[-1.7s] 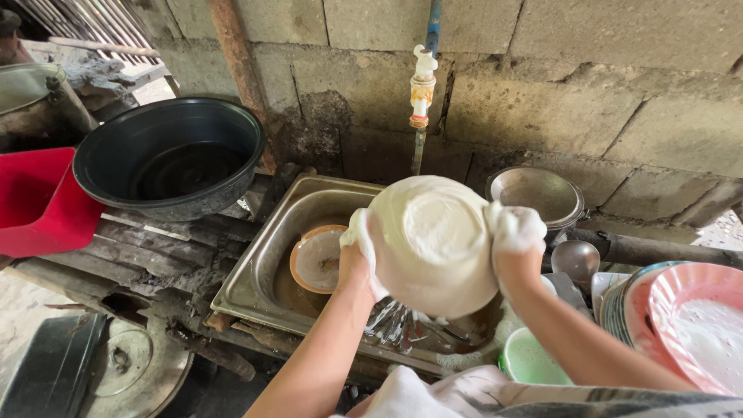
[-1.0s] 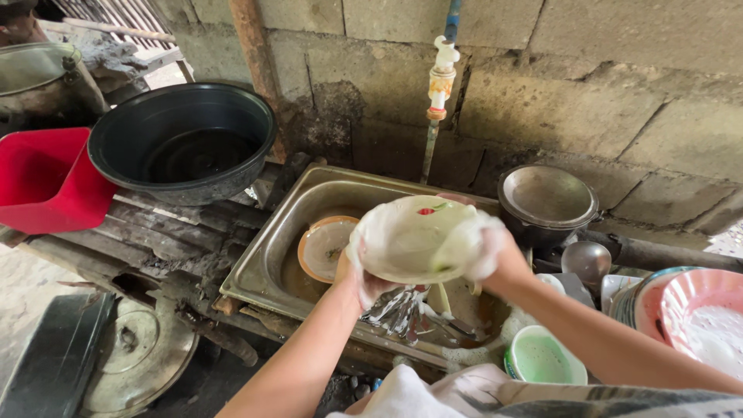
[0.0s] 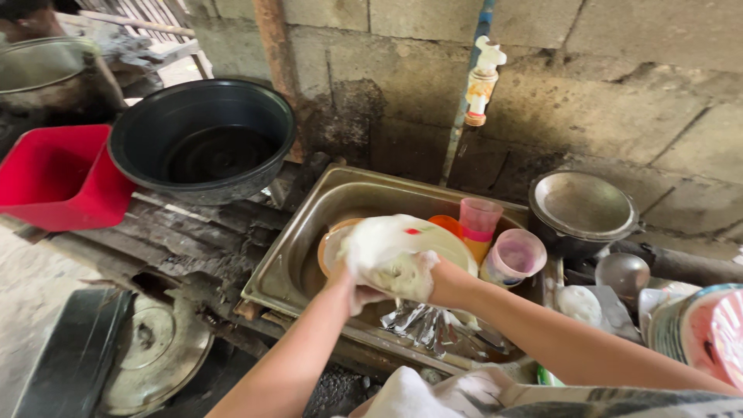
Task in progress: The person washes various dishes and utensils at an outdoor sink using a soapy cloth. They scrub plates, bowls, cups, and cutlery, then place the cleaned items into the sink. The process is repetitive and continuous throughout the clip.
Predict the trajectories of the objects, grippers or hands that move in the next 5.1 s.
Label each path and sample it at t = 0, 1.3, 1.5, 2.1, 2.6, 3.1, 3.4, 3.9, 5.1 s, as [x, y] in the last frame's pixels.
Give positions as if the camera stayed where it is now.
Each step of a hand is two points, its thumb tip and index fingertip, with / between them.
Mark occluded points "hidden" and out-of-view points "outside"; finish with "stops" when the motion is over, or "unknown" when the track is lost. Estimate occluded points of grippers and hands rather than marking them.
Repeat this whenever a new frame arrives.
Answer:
white bowl with red flower pattern: [409, 253] [361, 253] stops
soapy yellow sponge: [397, 276] [547, 287] [574, 303] [600, 383] outside outside outside [728, 271] [627, 264]
pink plastic plate: [731, 337] [731, 337] [731, 337] [731, 337] [731, 337] outside outside outside [686, 282]
left hand: [357, 241]/[382, 254] [340, 275]/[335, 283] [351, 271]/[330, 280] [483, 215]/[476, 190] [708, 298]/[685, 292] outside/[733, 326] outside [681, 232]/[697, 244] [608, 188]/[611, 202]
right hand: [390, 290]/[391, 276] [547, 283]/[552, 283] [584, 314]/[582, 302] [621, 416]/[599, 393] outside outside [735, 332]/[735, 314] [691, 284]/[693, 246] [603, 308]/[605, 245]

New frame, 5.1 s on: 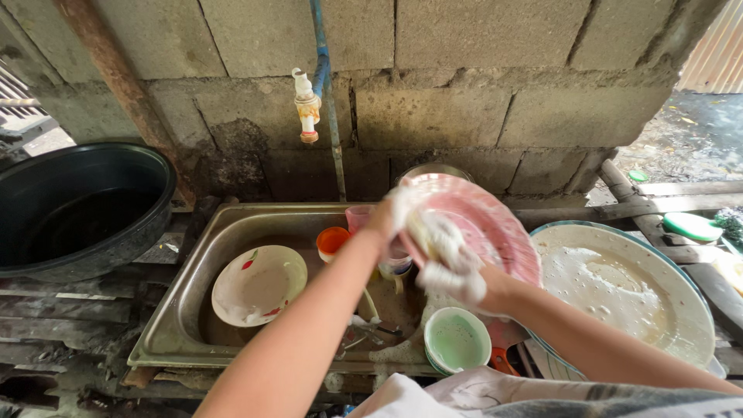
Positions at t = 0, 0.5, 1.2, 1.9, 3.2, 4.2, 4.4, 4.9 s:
soapy yellow sponge: [435, 238] [518, 179] [427, 184] [398, 221] [442, 247] [391, 258] [429, 253] [396, 206]
pink plastic plate: [474, 242] [431, 220] [414, 261] [395, 254] [366, 234] [418, 267] [395, 257] [428, 292]
left hand: [420, 182]/[435, 191] [356, 178]/[372, 205] [368, 190]/[379, 207] [334, 205]/[347, 214] [294, 227]/[311, 221] [340, 233]/[373, 238] [338, 231]/[367, 243] [378, 252]/[387, 233]
right hand: [420, 277]/[424, 227] [516, 161]/[503, 175] [417, 192]/[416, 192] [415, 243]/[408, 219] [422, 239]/[433, 231] [407, 281]/[399, 263] [437, 274]/[420, 257] [392, 237]/[395, 232]

